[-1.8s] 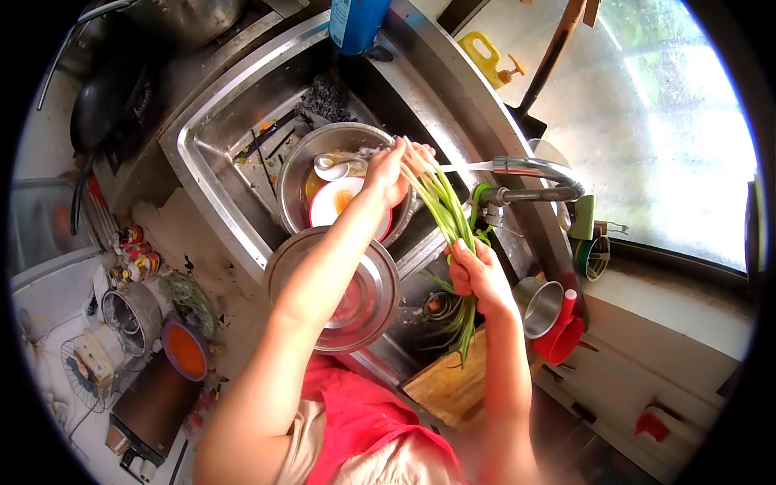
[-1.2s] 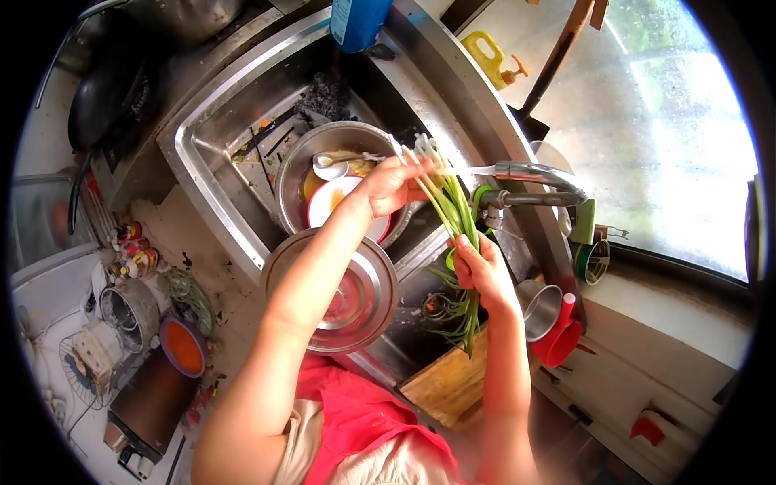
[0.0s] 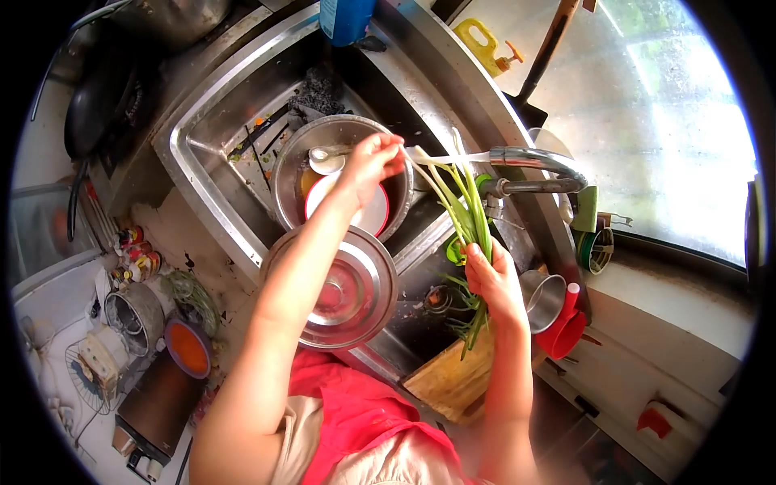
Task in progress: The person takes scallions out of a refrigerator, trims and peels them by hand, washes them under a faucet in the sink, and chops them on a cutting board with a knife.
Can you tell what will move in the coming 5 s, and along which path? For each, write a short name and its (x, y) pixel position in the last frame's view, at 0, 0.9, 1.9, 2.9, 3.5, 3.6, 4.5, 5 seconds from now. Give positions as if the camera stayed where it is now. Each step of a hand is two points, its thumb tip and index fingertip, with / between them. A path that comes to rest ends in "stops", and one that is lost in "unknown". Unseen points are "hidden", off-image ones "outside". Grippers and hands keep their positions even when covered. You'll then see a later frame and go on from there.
bunch of green scallions: (470, 224) (470, 232) (472, 229) (470, 234) (493, 254) (492, 253) (535, 340) (454, 355)
pale strip of scallion skin: hidden hidden hidden (409, 165) (277, 112) (336, 129) (489, 328) (530, 388)
left hand: (397, 142)/(400, 142) (408, 150)/(410, 145) (394, 168)/(395, 170) (406, 143)/(406, 142) (324, 114)/(334, 111) (381, 154)/(392, 152) (479, 161)/(485, 164) (518, 401)/(504, 407)
right hand: (470, 246)/(463, 254) (459, 255)/(455, 259) (453, 249)/(448, 263) (452, 247)/(450, 253) (487, 275)/(479, 282) (487, 273)/(478, 280) (562, 360)/(552, 359) (497, 395)/(506, 384)

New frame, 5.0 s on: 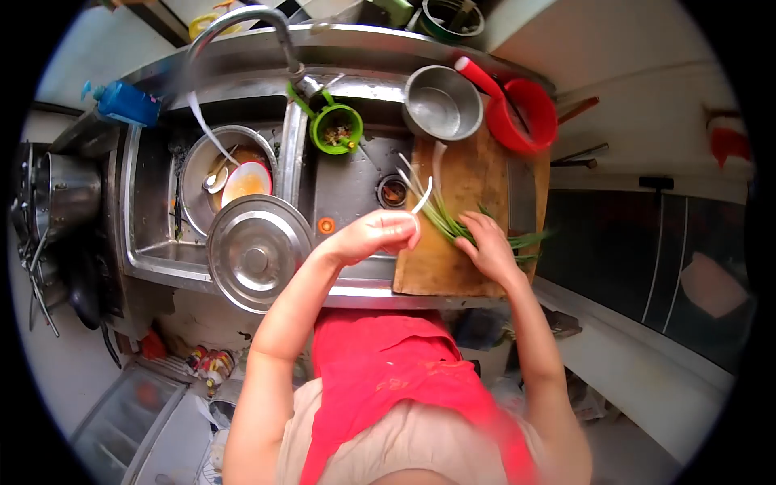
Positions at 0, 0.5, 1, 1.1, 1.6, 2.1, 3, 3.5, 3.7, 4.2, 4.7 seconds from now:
bunch of green scallions: (458, 230) (456, 236) (456, 236) (456, 236) (456, 236) (456, 236) (469, 262) (480, 242) (482, 241) (477, 240) (503, 264)
steel cleaver with wooden handle: (521, 194) (521, 194) (521, 194) (521, 194) (521, 194) (521, 194) (536, 187) (622, 215) (645, 255) (493, 248) (526, 227)
pale strip of scallion skin: (424, 196) (606, 259) hidden hidden hidden hidden hidden hidden hidden hidden hidden
metal faucet handle: (321, 97) (321, 97) (321, 97) (321, 97) (314, 84) (325, 75) stops
left hand: (414, 226)/(409, 247) (520, 273)/(517, 280) (427, 265)/(428, 273) (397, 249)/(397, 257) (293, 196)/(307, 187) (393, 200)/(396, 175) (502, 277)/(515, 264) (498, 251)/(509, 237) (498, 247)/(510, 232) (483, 245)/(492, 232) (503, 290)/(514, 280)
right hand: (460, 237)/(465, 217) (604, 257)/(598, 253) (569, 247)/(568, 234) (534, 229)/(531, 210) (301, 71)/(321, 74) (564, 233)/(565, 230) (553, 235)/(561, 223) (604, 251)/(610, 243) (617, 278)/(614, 277) (515, 293)/(517, 292) (558, 287)/(557, 286)

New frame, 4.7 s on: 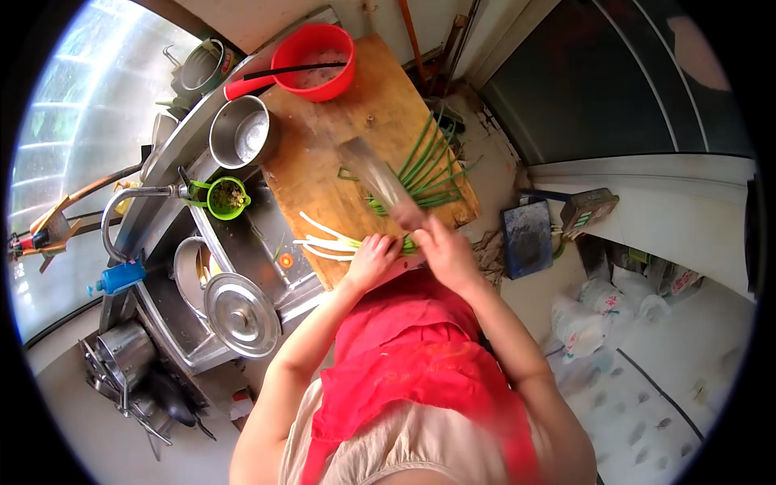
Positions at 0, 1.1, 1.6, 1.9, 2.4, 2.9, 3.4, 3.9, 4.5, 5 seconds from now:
bunch of green scallions: (390, 224) (344, 201) (344, 201) (334, 206) (350, 197) (357, 189) (363, 194) (364, 199) (393, 171) (382, 205)
steel cleaver with wooden handle: (373, 176) (439, 140) (432, 81) (444, 70) (417, 173) (450, 160) (456, 168) (380, 182) (465, 149) (430, 193)
left hand: (394, 257)/(400, 239) (407, 208)/(412, 198) (397, 227)/(404, 225) (315, 240)/(310, 237) (353, 201)/(351, 193) (388, 150)/(386, 149) (377, 208)/(351, 170) (359, 212)/(356, 187) (408, 169)/(401, 147) (391, 223)/(374, 188)
right hand: (417, 233)/(426, 227) (449, 202)/(449, 201) (414, 155)/(415, 159) (417, 156)/(421, 146) (432, 218)/(439, 205) (468, 207)/(472, 200) (481, 214)/(484, 208) (409, 215)/(418, 213) (484, 197)/(491, 203) (461, 238)/(468, 237)

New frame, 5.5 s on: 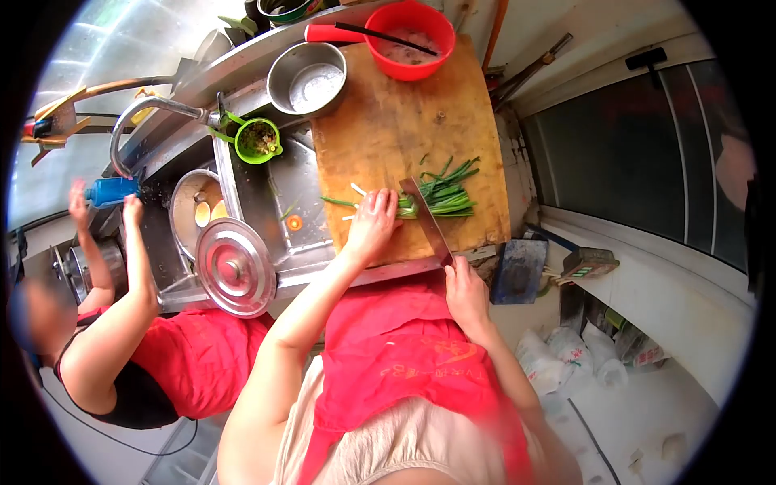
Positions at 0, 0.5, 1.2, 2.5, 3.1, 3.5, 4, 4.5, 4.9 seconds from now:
bunch of green scallions: (418, 201) (415, 197) (446, 198) (453, 188) (452, 198) (456, 191) (444, 197) stops
steel cleaver with wooden handle: (426, 218) (400, 198) (449, 202) (487, 184) (488, 171) (508, 188) (481, 196) (471, 197) (473, 195)
left hand: (398, 221)/(392, 190) (383, 219)/(387, 197) (398, 225)/(410, 207) (463, 206)/(462, 170) (453, 209)/(461, 186) (471, 203)/(468, 172) (462, 194)/(460, 180) (455, 195)/(456, 185) (455, 195)/(455, 184)
right hand: (449, 269)/(454, 265) (421, 245)/(429, 244) (473, 256)/(480, 255) (508, 230)/(514, 229) (512, 218)/(517, 216) (528, 238)/(532, 236) (504, 243)/(510, 242) stops

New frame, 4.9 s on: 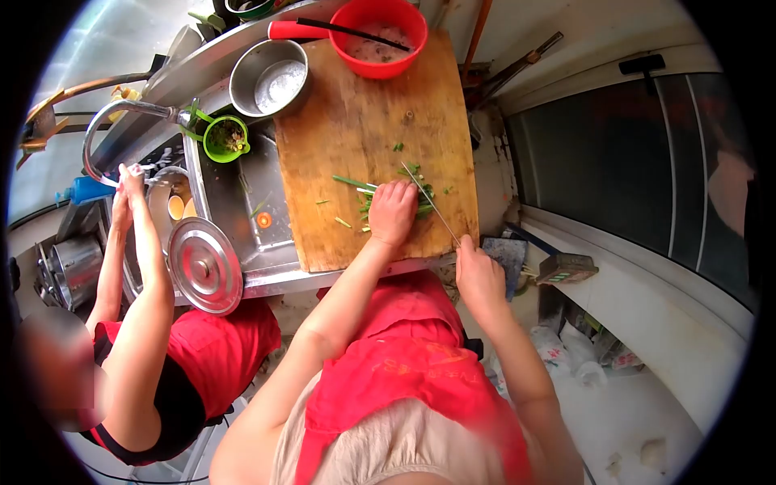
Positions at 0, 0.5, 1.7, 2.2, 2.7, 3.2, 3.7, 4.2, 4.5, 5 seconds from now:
steel cleaver with wooden handle: (428, 200) (411, 173) (430, 192) (422, 195) (403, 173) (408, 202) (391, 174) (405, 187) (397, 179) (400, 195)
left hand: (412, 198)/(412, 187) (409, 194)/(409, 183) (410, 192)/(410, 184) (406, 194)/(403, 185) (398, 191)/(398, 183) (393, 200)/(393, 190) (389, 194)/(390, 183) (390, 194)/(392, 182) (390, 193)/(391, 182) (384, 194)/(384, 186)
right hand: (458, 248)/(465, 246) (442, 226)/(449, 225) (451, 241)/(459, 237) (447, 249)/(454, 246) (432, 224)/(439, 221) (435, 249)/(441, 248) (420, 228)/(427, 221) (428, 241)/(435, 238) (420, 233)/(429, 228) (421, 248)/(429, 244)

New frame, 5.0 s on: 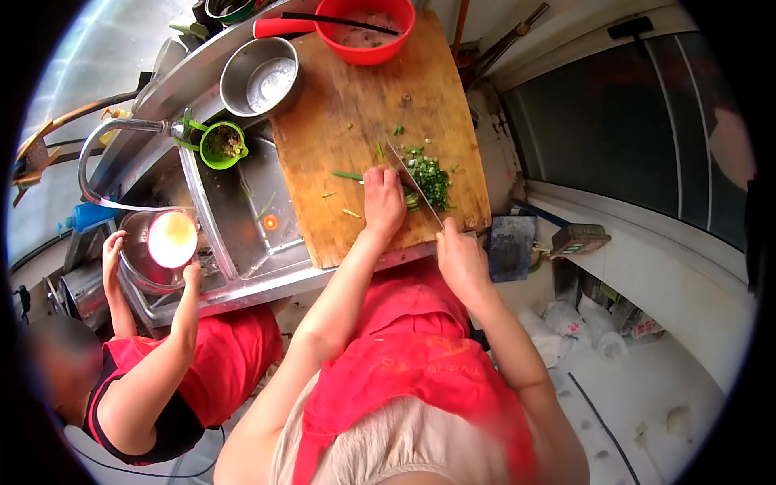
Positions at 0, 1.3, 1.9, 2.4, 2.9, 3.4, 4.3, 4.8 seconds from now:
steel cleaver with wooden handle: (413, 183) (396, 180) (398, 172) (415, 193) (403, 200) (380, 185) (374, 192) (373, 193)
left hand: (396, 183)/(395, 175) (390, 194)/(391, 180) (389, 186)/(388, 176) (395, 223)/(392, 200) (392, 211)/(393, 203) (382, 207)/(387, 200) (376, 213)/(383, 204) (372, 215)/(380, 203)
right hand: (440, 235)/(448, 230) (429, 232)/(436, 228) (420, 220)/(427, 213) (442, 244)/(450, 242) (435, 251)/(442, 245) (415, 230)/(422, 224) (419, 238)/(422, 231) (413, 236)/(416, 229)

